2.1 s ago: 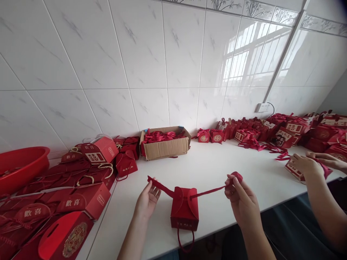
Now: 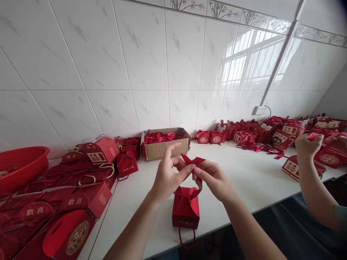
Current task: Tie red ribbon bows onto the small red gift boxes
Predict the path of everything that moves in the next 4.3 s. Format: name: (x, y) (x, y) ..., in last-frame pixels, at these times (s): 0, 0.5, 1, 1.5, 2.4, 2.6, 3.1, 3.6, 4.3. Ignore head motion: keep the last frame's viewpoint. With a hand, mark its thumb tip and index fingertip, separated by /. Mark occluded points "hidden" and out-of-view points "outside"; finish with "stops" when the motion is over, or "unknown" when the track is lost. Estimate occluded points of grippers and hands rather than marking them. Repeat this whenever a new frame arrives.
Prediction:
red satin ribbon: (194, 170) (185, 177) (189, 184) (190, 197) (186, 193) (187, 192) (189, 186) (186, 191) (187, 193)
left hand: (194, 165)/(183, 144) (182, 167)/(183, 160) (156, 178)/(153, 169) (177, 192)/(173, 192) (186, 196)/(179, 203) (180, 194)/(177, 201) (189, 179)/(192, 177) (183, 195)/(181, 197) (183, 195)/(182, 201)
right hand: (195, 167)/(193, 175) (198, 177)/(187, 179) (232, 176)/(227, 177) (206, 192)/(206, 188) (193, 189)/(188, 191) (194, 189)/(189, 186) (189, 193)/(189, 201) (189, 190)/(192, 190) (190, 195)/(189, 201)

